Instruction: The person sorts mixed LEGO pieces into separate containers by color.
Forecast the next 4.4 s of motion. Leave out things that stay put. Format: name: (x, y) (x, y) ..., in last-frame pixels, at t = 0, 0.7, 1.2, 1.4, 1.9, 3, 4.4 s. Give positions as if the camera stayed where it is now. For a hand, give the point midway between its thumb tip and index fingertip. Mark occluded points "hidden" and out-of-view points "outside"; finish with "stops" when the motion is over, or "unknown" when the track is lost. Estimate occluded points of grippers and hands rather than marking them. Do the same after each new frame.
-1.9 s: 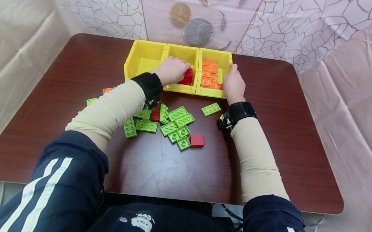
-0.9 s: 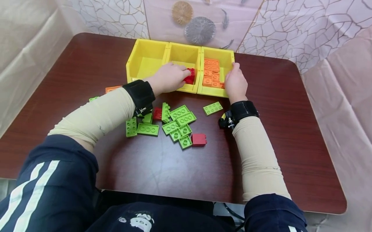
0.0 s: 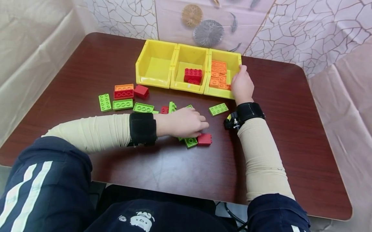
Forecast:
small red brick: (205, 139) (210, 141) (197, 90) (192, 80) (187, 78) hidden (181, 79)
long red brick: (164, 110) (164, 110) (164, 110) (164, 110) (164, 110) (164, 110) (166, 100)
left hand: (204, 131) (212, 140) (201, 92) (195, 81) (188, 77) (186, 85) (173, 101)

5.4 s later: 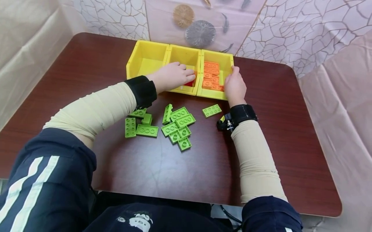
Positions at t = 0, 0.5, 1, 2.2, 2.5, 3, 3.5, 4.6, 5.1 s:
long red brick: hidden hidden hidden (112, 96) (117, 86) (172, 66) (186, 62) (189, 68) (185, 67)
left hand: (193, 79) (196, 82) (178, 79) (119, 99) (125, 89) (175, 68) (187, 64) (192, 66) (177, 71)

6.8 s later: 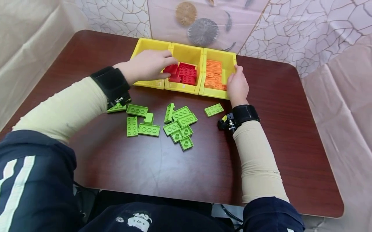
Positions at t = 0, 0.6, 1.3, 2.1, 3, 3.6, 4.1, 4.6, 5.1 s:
small red brick: (171, 70) (188, 58) (194, 65) stops
flat green plate: (214, 110) (214, 110) (214, 110) (214, 110) (217, 110) (184, 90) (152, 71) (156, 76) (157, 77)
left hand: (176, 72) (191, 60) (198, 66) (207, 85) (218, 110) (184, 90) (152, 72) (158, 74) (157, 76)

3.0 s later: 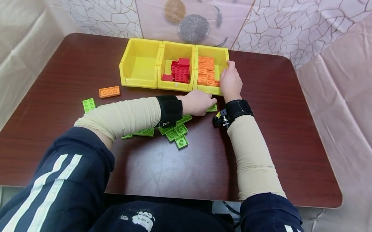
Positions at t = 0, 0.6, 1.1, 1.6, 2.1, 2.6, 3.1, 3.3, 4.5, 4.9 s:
flat green plate: (212, 108) (175, 88) (143, 71) (148, 75) (149, 77) (148, 78) (142, 78) stops
flat orange plate: (109, 92) (109, 92) (109, 92) hidden hidden hidden hidden hidden (117, 82) (187, 75)
left hand: (211, 107) (175, 89) (143, 72) (149, 73) (149, 76) (149, 76) (144, 83) (128, 91) (121, 85) (188, 76)

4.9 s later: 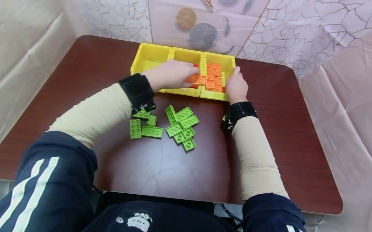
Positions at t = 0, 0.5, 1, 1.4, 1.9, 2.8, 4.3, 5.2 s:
flat orange plate: (196, 80) (216, 71) stops
flat green plate: (118, 109) (118, 109) (118, 109) (118, 109) (118, 109) (117, 108) (158, 79) (156, 80)
left hand: (198, 81) (218, 73) (219, 68) (215, 69) (169, 85) (125, 109) (162, 78) (140, 86)

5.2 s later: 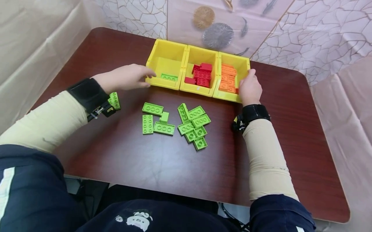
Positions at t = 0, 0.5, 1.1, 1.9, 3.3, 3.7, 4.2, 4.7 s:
flat green plate: (115, 101) (112, 101) (119, 101) (171, 66) (174, 74) stops
left hand: (156, 82) (116, 93) (121, 101) (172, 69) (178, 72) (174, 75) (161, 107) (162, 109)

